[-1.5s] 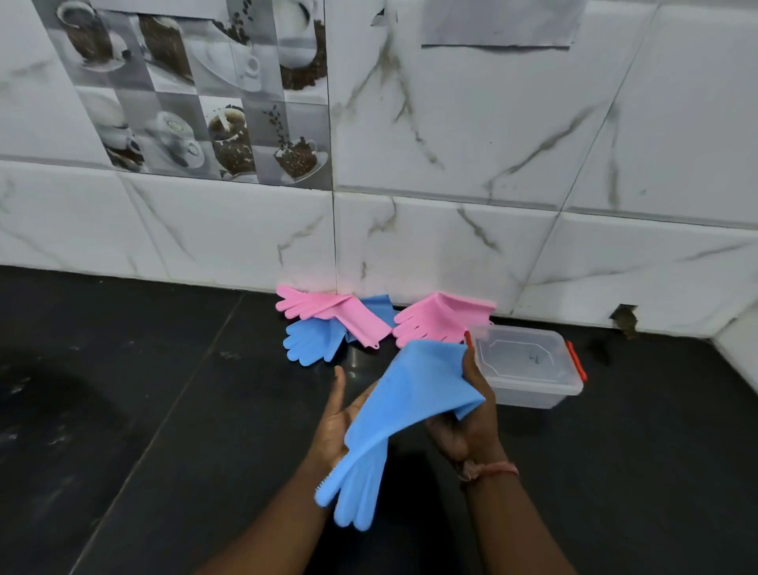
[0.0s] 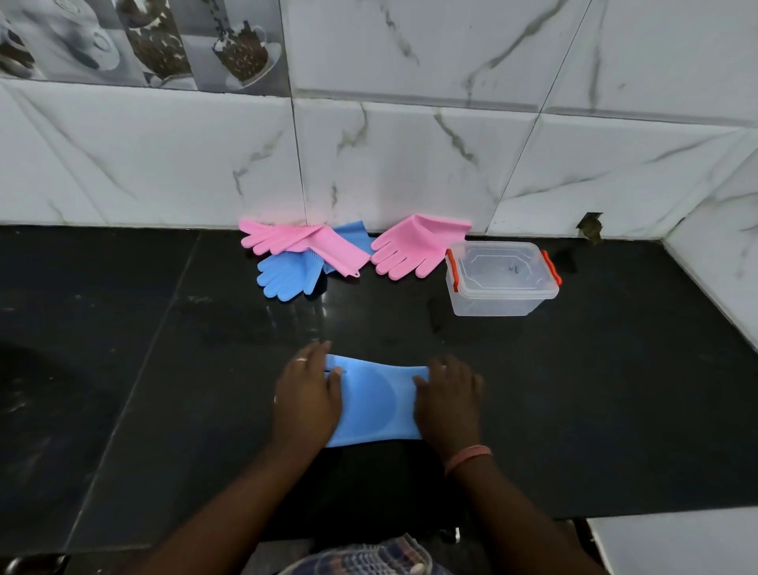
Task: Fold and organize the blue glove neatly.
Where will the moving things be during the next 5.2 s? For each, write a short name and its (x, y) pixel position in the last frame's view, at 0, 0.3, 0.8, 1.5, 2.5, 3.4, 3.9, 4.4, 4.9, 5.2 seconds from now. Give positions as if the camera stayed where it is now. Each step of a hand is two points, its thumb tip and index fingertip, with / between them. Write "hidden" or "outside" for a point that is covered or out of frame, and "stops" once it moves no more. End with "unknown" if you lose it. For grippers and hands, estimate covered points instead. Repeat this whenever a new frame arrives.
blue rubber glove: (302, 268) (302, 268) (302, 268) (302, 268) (305, 279) (316, 310) (314, 305) (317, 274) (349, 287) (355, 221)
pink rubber glove: (418, 244) (418, 244) (418, 244) (418, 244) (418, 244) (385, 230) (325, 246) stops
left hand: (334, 372)/(328, 346) (371, 395)/(365, 362) (323, 379)/(298, 358) (286, 360)/(289, 359) (255, 249)/(293, 269) (301, 290)/(308, 286) (299, 284)/(307, 282) (291, 260)/(310, 257) (293, 281)/(299, 285) (304, 288)/(329, 309)
right hand: (420, 382)/(431, 370) (377, 393)/(387, 358) (450, 387)/(476, 365) (342, 336)/(334, 329) (289, 278)/(276, 274) (351, 203)/(355, 202) (338, 259)/(337, 244) (352, 211)/(322, 239) (379, 222)/(373, 220) (359, 193)/(353, 187)

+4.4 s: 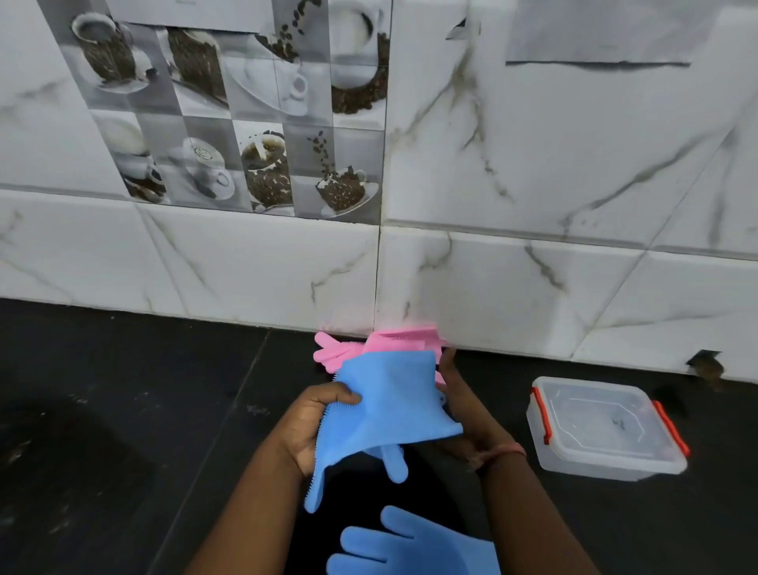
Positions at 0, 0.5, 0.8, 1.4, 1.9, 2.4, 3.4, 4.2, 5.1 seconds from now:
blue rubber glove: (385, 405) (421, 432) (437, 364) (425, 484) (468, 452) (487, 571) outside outside outside
left hand: (367, 411)/(385, 400) (361, 422)/(366, 424) (372, 432)/(400, 466) (404, 465)/(422, 448) outside/(491, 527) (451, 467)/(456, 491) (370, 523)/(373, 529) (368, 574)/(365, 574) (375, 573)/(363, 567)
right hand: (436, 352)/(397, 374) (474, 382)/(465, 378) (456, 353)/(447, 341) (513, 538)/(501, 531) (465, 474)/(468, 443) (494, 472)/(440, 496) outside/(527, 549) outside outside

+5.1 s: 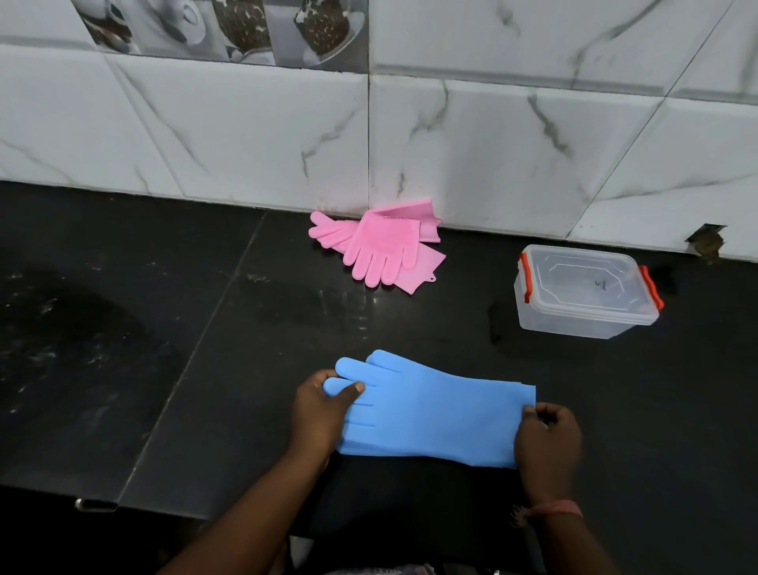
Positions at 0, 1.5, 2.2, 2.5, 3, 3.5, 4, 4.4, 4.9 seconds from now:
left hand: (360, 385)/(351, 381) (314, 393)/(318, 385) (401, 379)/(402, 364) (400, 376)/(401, 362) (411, 398)/(408, 362) (411, 397)/(408, 360) (360, 379)/(337, 356) (361, 390)/(350, 402) (363, 386)/(348, 399)
right hand: (530, 408)/(532, 407) (503, 410)/(524, 380) (520, 392)/(519, 383) (525, 387)/(523, 382) (437, 385)/(444, 356) (467, 380)/(483, 348) (425, 379)/(443, 338) (432, 386)/(444, 344) (416, 387)/(428, 342)

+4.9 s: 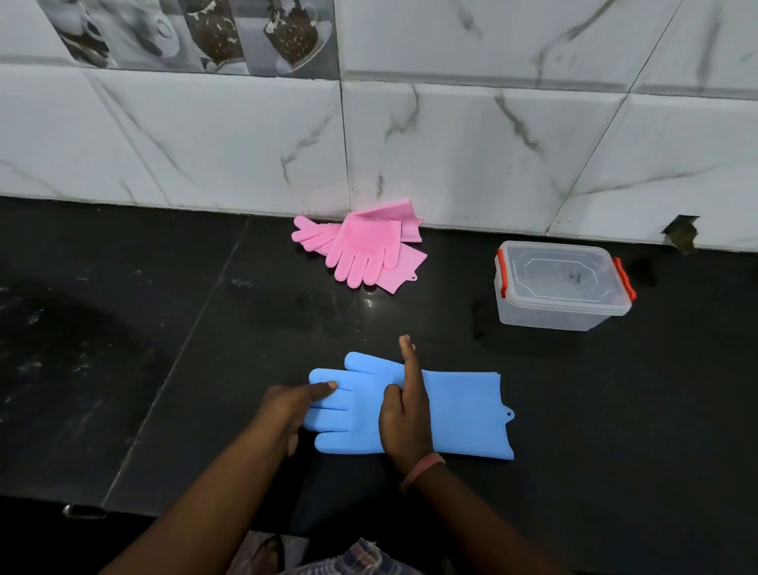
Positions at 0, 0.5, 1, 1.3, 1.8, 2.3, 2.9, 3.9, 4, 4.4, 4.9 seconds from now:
blue rubber glove: (403, 411) (407, 411) (435, 407) (476, 410) (463, 410) (465, 408) (461, 418) (485, 442) (500, 437) (544, 393) (560, 392)
left hand: (343, 386)/(330, 399) (353, 370)/(336, 372) (430, 351)/(404, 345) (475, 363)/(474, 365) (463, 416)/(445, 367) (461, 407)/(452, 358) (463, 409)/(459, 367) (490, 414)/(501, 422) (499, 405)/(507, 411) (538, 378)/(531, 374) (509, 327)/(490, 355)
right hand: (394, 385)/(405, 342) (403, 387)/(412, 346) (440, 363)/(429, 348) unknown

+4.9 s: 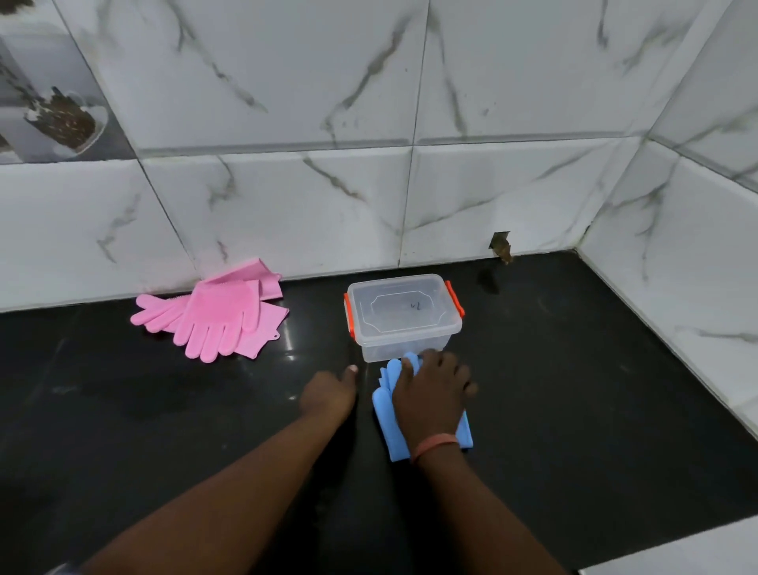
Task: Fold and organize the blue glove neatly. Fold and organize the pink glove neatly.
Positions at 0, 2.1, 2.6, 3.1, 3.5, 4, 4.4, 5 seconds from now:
pink rubber glove: (223, 309) hidden (200, 439) (261, 463) (259, 464) (258, 478) (241, 444) (241, 444)
pink rubber glove: (165, 313) (165, 313) (165, 313) (165, 313) (165, 313) (165, 313) (165, 313) (120, 343)
right hand: (409, 361)/(424, 372) (231, 391)/(211, 439) (241, 399)/(250, 390) (290, 395)/(308, 379) (298, 390)/(312, 367) (269, 424)/(280, 382) (237, 383)/(230, 377) (144, 353)/(128, 358)

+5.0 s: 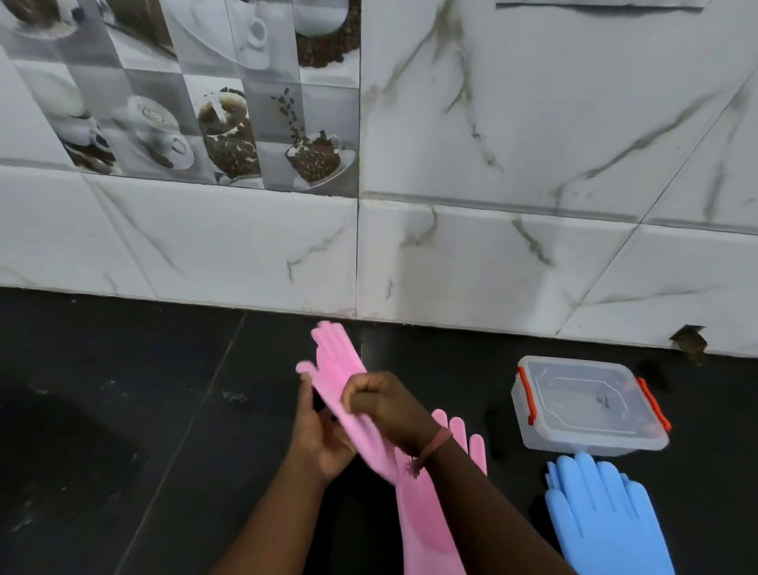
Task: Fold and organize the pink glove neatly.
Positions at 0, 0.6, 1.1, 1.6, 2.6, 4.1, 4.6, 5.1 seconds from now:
pink rubber glove: (353, 403) (332, 462) (407, 531) (445, 561) (438, 534) (446, 538) stops
left hand: (316, 367)/(358, 382) (323, 433)/(333, 422) (397, 508)/(409, 504) (421, 522)/(417, 506) (425, 478)/(424, 463) outside outside (418, 497)/(408, 502)
right hand: (347, 405)/(340, 411) (341, 439)/(361, 417) (426, 517)/(419, 504) (475, 539)/(471, 545) (468, 487)/(471, 469) outside outside (479, 505)/(492, 503)

